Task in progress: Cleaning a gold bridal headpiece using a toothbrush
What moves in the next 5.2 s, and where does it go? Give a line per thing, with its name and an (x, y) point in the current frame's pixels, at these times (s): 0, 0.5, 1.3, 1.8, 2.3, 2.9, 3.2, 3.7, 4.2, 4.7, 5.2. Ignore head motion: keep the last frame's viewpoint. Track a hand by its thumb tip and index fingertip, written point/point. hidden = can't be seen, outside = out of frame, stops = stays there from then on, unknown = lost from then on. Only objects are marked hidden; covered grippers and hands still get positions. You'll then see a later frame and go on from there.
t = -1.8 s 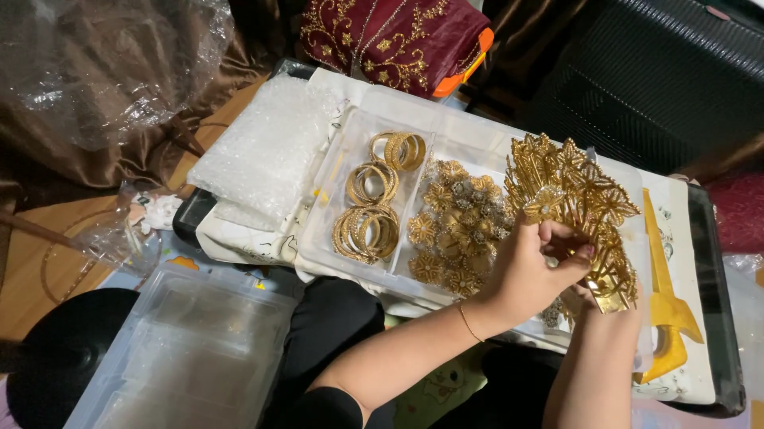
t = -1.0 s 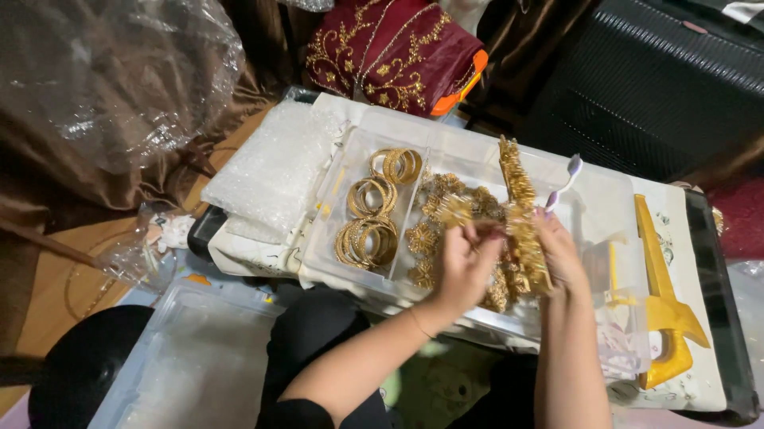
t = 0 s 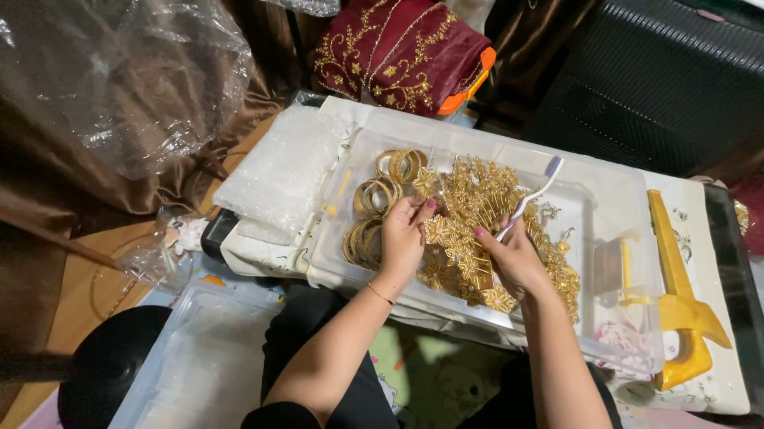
gold bridal headpiece: (483, 220) (485, 218) (487, 220) (484, 214) (486, 209) (477, 212) stops
purple and white toothbrush: (532, 195) (530, 198) (541, 195) (530, 193) (535, 187) (520, 191) (530, 270) (542, 203) (496, 206) (491, 204) (479, 210)
left hand: (430, 200)/(433, 203) (433, 204)/(436, 206) (421, 198)/(425, 192) (435, 254)/(433, 253) (417, 212)/(425, 215) (441, 205)/(443, 214) (431, 216)/(439, 225) (449, 182)/(475, 196) (432, 176)/(473, 193) (438, 172)/(469, 172) (455, 202)/(449, 184)
right hand: (475, 233)/(490, 227) (472, 233)/(489, 228) (482, 229)/(498, 226) (473, 227)/(489, 223) (477, 222)/(491, 219) (480, 232)/(491, 228) (536, 297)/(522, 299) (542, 239)/(529, 238) (513, 234)/(512, 231) (512, 233)/(509, 229) (502, 238)/(502, 231)

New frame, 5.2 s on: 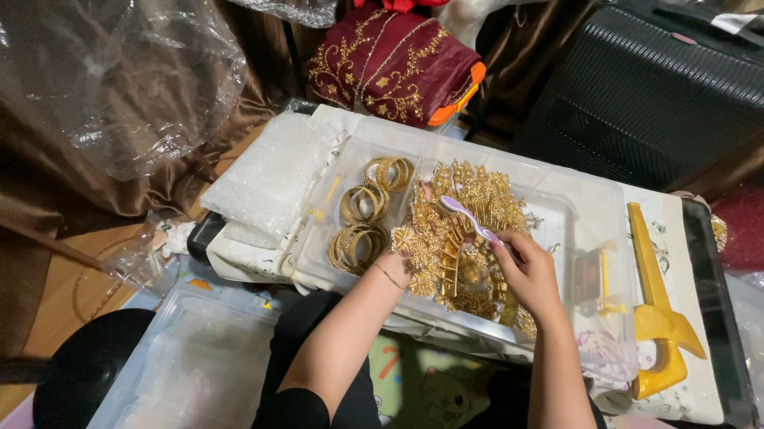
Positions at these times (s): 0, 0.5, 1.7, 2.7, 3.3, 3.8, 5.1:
gold bridal headpiece: (463, 220) (464, 221) (465, 220) (490, 218) (503, 219) (513, 219) (515, 229)
purple and white toothbrush: (470, 219) (467, 228) (507, 212) (561, 222) (577, 216) (589, 214) (567, 212)
left hand: (447, 211)/(442, 193) (445, 201)/(446, 183) (428, 183)/(469, 191) (426, 185)/(470, 198) (450, 184)/(475, 192) (470, 176)/(480, 160) (448, 214)/(468, 195)
right hand: (492, 248)/(492, 241) (493, 255)/(490, 249) (512, 247)/(508, 243) (498, 225)/(522, 229) (508, 231)/(534, 231) (513, 229)/(540, 228) (502, 238)/(528, 220)

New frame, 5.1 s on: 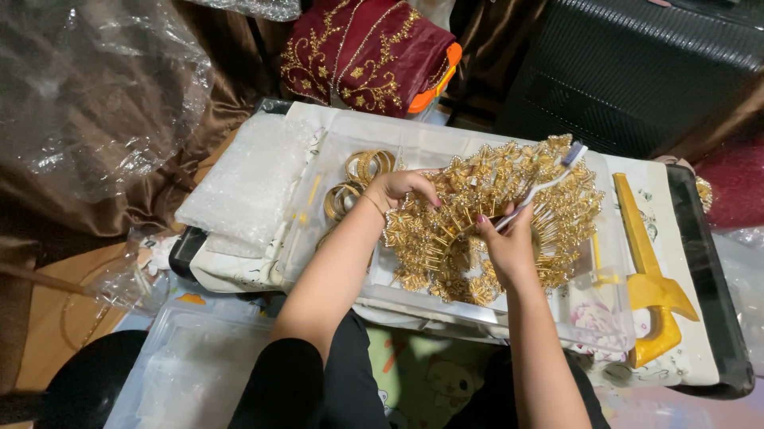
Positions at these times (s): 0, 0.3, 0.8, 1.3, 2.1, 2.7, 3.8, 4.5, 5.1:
gold bridal headpiece: (495, 209) (491, 204) (485, 213) (483, 213) stops
purple and white toothbrush: (543, 187) (527, 184) (482, 195) (474, 190) (485, 201) (478, 207) (488, 216) (491, 181) (477, 185)
left hand: (429, 200)/(448, 179) (426, 202)/(443, 177) (438, 190)/(454, 184) (438, 191)/(453, 186) (440, 186)/(453, 178) (438, 185)/(447, 178) (435, 183)/(443, 179) (432, 187)/(443, 179) (431, 188)/(444, 183)
right hand: (481, 220)/(506, 199) (482, 220)/(502, 213) (501, 222)/(508, 219) (495, 219)/(499, 212) (504, 231)/(509, 226) (500, 236)/(502, 233) (510, 243)/(518, 236) (503, 218)/(502, 212) (497, 217)/(497, 212)

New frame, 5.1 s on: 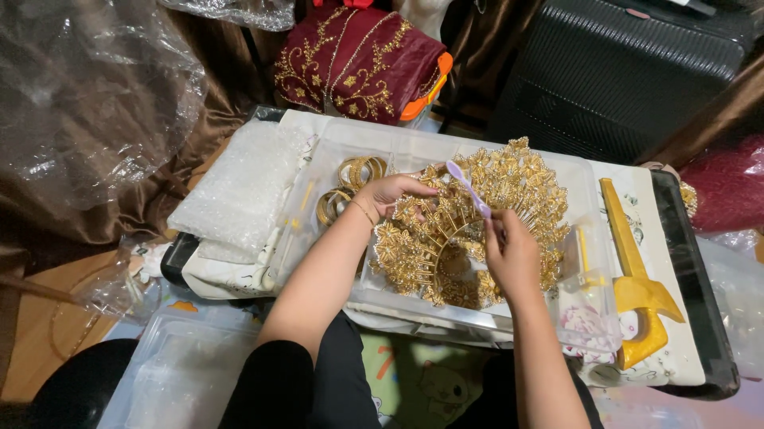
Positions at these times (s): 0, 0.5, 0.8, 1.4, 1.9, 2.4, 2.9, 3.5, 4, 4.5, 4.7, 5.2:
purple and white toothbrush: (470, 191) (473, 189) (484, 193) (475, 206) (476, 216) (500, 217) (501, 209) (497, 196) (491, 187) (494, 188) (491, 195) (480, 193)
left hand: (425, 194)/(438, 188) (425, 194)/(437, 186) (425, 192)/(433, 181) (423, 194)/(433, 180) (427, 193)/(424, 178) (426, 193)/(430, 179) (424, 194)/(429, 179) (426, 194)/(428, 179) (423, 196)/(433, 180) (426, 192)/(434, 180) (426, 193)/(434, 181) (425, 192)/(424, 177)
right hand: (490, 222)/(490, 217) (494, 222)/(493, 218) (504, 225)/(504, 221) (500, 233)/(503, 227) (504, 235)/(509, 229) (519, 241)/(526, 236) (520, 239)/(525, 235) (511, 229)/(513, 223) (503, 222)/(500, 213) (507, 225)/(504, 217) (508, 230)/(506, 224) (498, 230)/(497, 222)

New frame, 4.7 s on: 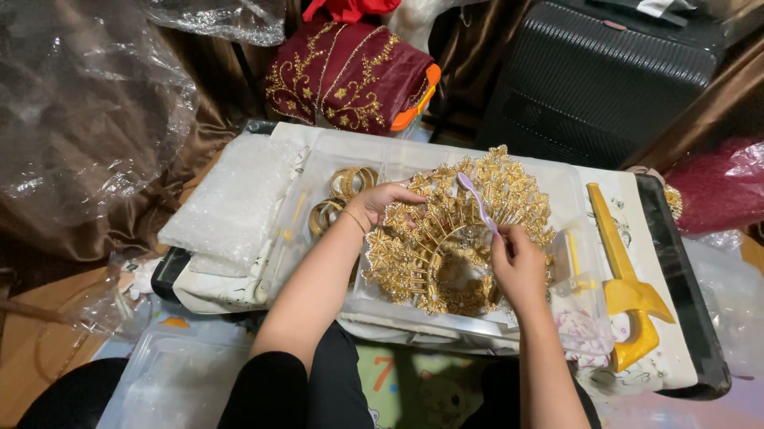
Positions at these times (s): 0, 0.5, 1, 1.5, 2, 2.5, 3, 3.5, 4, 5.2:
purple and white toothbrush: (480, 204) (469, 201) (463, 196) (468, 206) (471, 208) (456, 213) (458, 212) (472, 223) (474, 216) (475, 196)
right hand: (498, 237)/(495, 231) (487, 238)/(486, 230) (485, 231)/(481, 222) (495, 240)/(493, 231) (497, 242)/(494, 234) (489, 242)/(486, 234) (485, 244)/(481, 237) (500, 253)/(500, 242) (500, 246)/(499, 234) (498, 229)/(498, 219)

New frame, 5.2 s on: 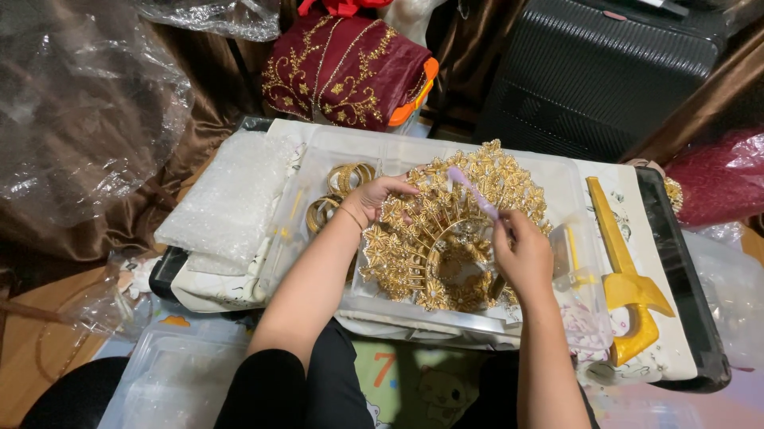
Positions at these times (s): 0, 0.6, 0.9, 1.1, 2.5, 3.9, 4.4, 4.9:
purple and white toothbrush: (474, 194) (472, 188) (457, 199) (464, 196) (467, 199) (460, 199) (475, 202) (470, 210)
left hand: (410, 194)/(421, 179) (410, 189)/(419, 189) (411, 188)/(420, 189) (411, 188)/(420, 188) (411, 190)/(418, 192) stops
right hand: (497, 228)/(497, 217) (487, 228)/(482, 214) (482, 234)/(478, 220) (489, 234)/(484, 220) (494, 235)/(489, 220) (483, 238)/(478, 219) (496, 239)/(492, 222) (493, 245)/(490, 229)

